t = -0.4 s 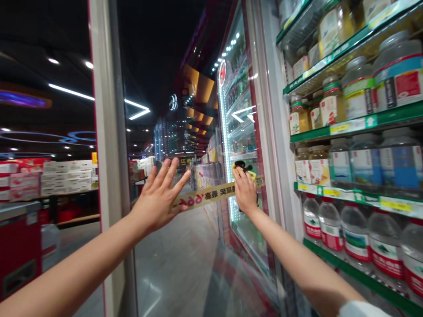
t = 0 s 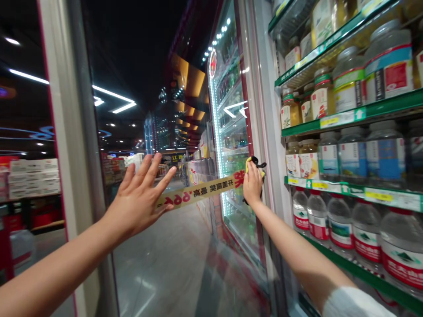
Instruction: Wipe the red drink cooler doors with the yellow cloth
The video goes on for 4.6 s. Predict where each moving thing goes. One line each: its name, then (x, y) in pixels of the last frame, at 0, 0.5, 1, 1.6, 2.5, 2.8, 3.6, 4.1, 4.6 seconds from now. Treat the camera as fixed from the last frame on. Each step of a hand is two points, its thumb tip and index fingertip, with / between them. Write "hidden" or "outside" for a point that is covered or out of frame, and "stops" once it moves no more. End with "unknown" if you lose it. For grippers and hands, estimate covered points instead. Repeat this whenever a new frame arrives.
yellow cloth with black trim: (254, 174) (260, 162) (268, 211) (243, 172) (224, 181) (217, 206) (164, 242) (162, 257) (168, 281)
left hand: (175, 208)/(174, 170) (177, 206)/(176, 168) (180, 206)/(177, 168) (177, 208)/(177, 169) (173, 202)/(175, 171) (138, 186)/(168, 174) (136, 191)/(167, 176) (139, 195)/(168, 177) (150, 196)/(168, 178)
right hand: (248, 171)/(247, 158) (255, 168)/(251, 155) (263, 218)/(259, 203) (235, 179)/(233, 166) (213, 190)/(211, 174) (205, 214)/(195, 204) (142, 267)/(121, 263) (136, 279)/(120, 276) (144, 307)/(127, 308)

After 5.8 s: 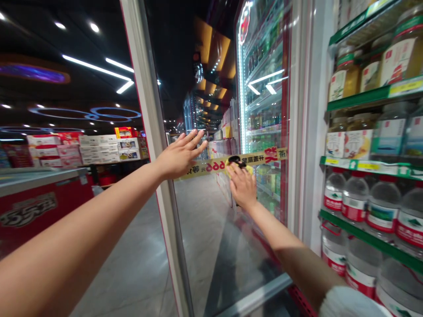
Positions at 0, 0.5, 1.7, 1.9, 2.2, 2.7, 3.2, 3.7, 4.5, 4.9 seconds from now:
yellow cloth with black trim: (239, 171) (269, 165) (292, 182) (291, 208) (266, 194) (253, 206) (227, 205) (222, 218) (188, 212) (177, 141)
left hand: (194, 160)/(207, 143) (198, 159)/(209, 142) (205, 164)/(208, 140) (206, 163)/(209, 141) (205, 162)/(209, 141) (204, 163)/(209, 142) (202, 168)/(211, 143) (202, 169)/(211, 145) (173, 166)/(188, 153) (148, 198)/(162, 180)
right hand: (233, 184)/(227, 170) (261, 173)/(260, 159) (287, 187)/(286, 173) (286, 206)/(287, 192) (262, 202)/(259, 189) (247, 216)/(246, 200) (220, 217)/(215, 203) (214, 231)/(207, 217) (175, 227)/(161, 222) (161, 150)/(149, 141)

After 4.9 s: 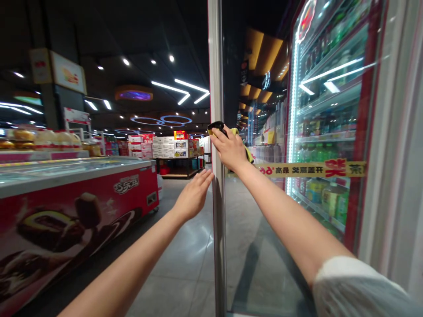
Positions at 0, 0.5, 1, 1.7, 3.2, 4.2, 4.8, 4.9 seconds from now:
yellow cloth with black trim: (231, 141) (235, 196) (241, 257) (238, 223) (303, 225) (328, 240) (352, 234) (357, 230)
left hand: (204, 188)/(215, 175) (202, 217)/(211, 198) (208, 263)/(216, 238) (219, 258)/(226, 233) (246, 256)/(243, 234) (283, 255)/(289, 228) (284, 249)/(289, 225) (284, 248)/(288, 225)
right hand: (217, 148)/(209, 140) (223, 207)/(211, 199) (234, 266)/(221, 264) (238, 237)/(228, 222) (285, 235)/(287, 219) (314, 241)/(319, 225) (339, 237)/(346, 223) (344, 233)/(351, 218)

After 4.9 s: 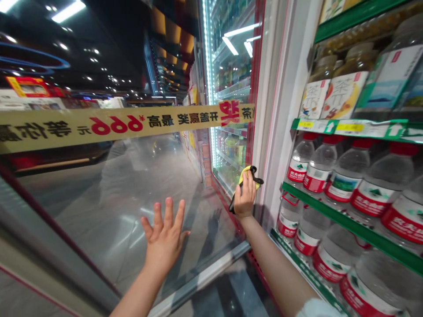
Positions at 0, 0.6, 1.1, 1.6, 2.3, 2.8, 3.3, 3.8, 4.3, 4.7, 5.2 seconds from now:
yellow cloth with black trim: (247, 183) (257, 173) (241, 208) (220, 221) (210, 222) (200, 222) (184, 231) (162, 259) (151, 280) (153, 283) (176, 263)
left hand: (187, 228)/(181, 206) (188, 229)/(183, 203) (186, 228)/(182, 205) (187, 229)/(183, 204) (126, 252)/(140, 228) (124, 256)/(139, 232) (117, 259)/(137, 237) (90, 276)/(120, 250) (88, 277)/(90, 253) (75, 295)/(78, 272) (113, 285)/(125, 258)
right hand: (238, 189)/(243, 175) (250, 182)/(251, 167) (232, 213)/(240, 200) (217, 225)/(220, 211) (200, 233)/(199, 216) (190, 236)/(189, 217) (175, 251)/(168, 233) (156, 277)/(137, 265) (141, 294)/(116, 291) (140, 298)/(120, 297) (168, 272)/(151, 264)

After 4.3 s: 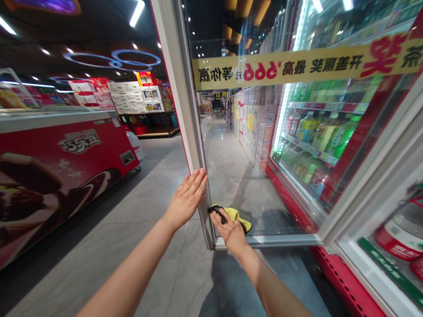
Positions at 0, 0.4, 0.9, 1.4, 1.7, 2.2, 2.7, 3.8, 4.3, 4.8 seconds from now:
yellow cloth with black trim: (230, 218) (229, 221) (247, 215) (267, 217) (297, 217) (305, 225) (305, 217) (309, 228) (290, 218) (278, 220)
left hand: (202, 194)/(208, 177) (197, 201)/(204, 185) (216, 206)/(227, 190) (239, 217)/(249, 199) (238, 219)/(248, 199) (237, 215)/(248, 198) (242, 213)/(254, 198) (242, 214)/(253, 199) (238, 213)/(251, 199) (234, 206)/(248, 194)
right hand: (223, 225)/(208, 214) (220, 227)/(208, 220) (240, 219)/(228, 208) (259, 220)/(254, 208) (283, 214)/(298, 205) (304, 217)/(324, 214) (309, 211)/(332, 212) (314, 223)/(329, 222) (279, 221)/(275, 210) (270, 225)/(260, 214)

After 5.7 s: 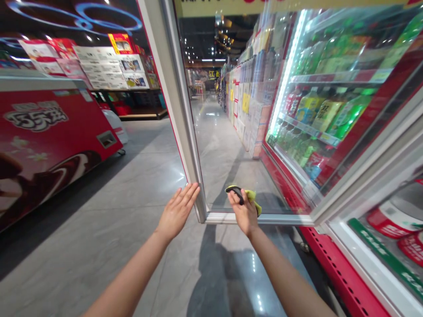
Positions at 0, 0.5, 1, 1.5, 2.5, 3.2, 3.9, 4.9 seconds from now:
yellow cloth with black trim: (244, 198) (225, 202) (222, 211) (247, 219) (286, 207) (310, 196) (277, 201) (229, 195)
left hand: (187, 203)/(201, 189) (186, 207)/(200, 191) (186, 209)/(200, 192) (185, 207)/(198, 191) (229, 208)/(244, 194) (233, 206)/(246, 193) (231, 205)/(244, 193) (185, 228)/(196, 210)
right hand: (236, 209)/(224, 197) (221, 212)/(208, 200) (217, 220)/(205, 209) (243, 227)/(233, 221) (273, 208)/(283, 197) (304, 196)/(326, 193) (274, 198)/(293, 194) (219, 203)/(203, 193)

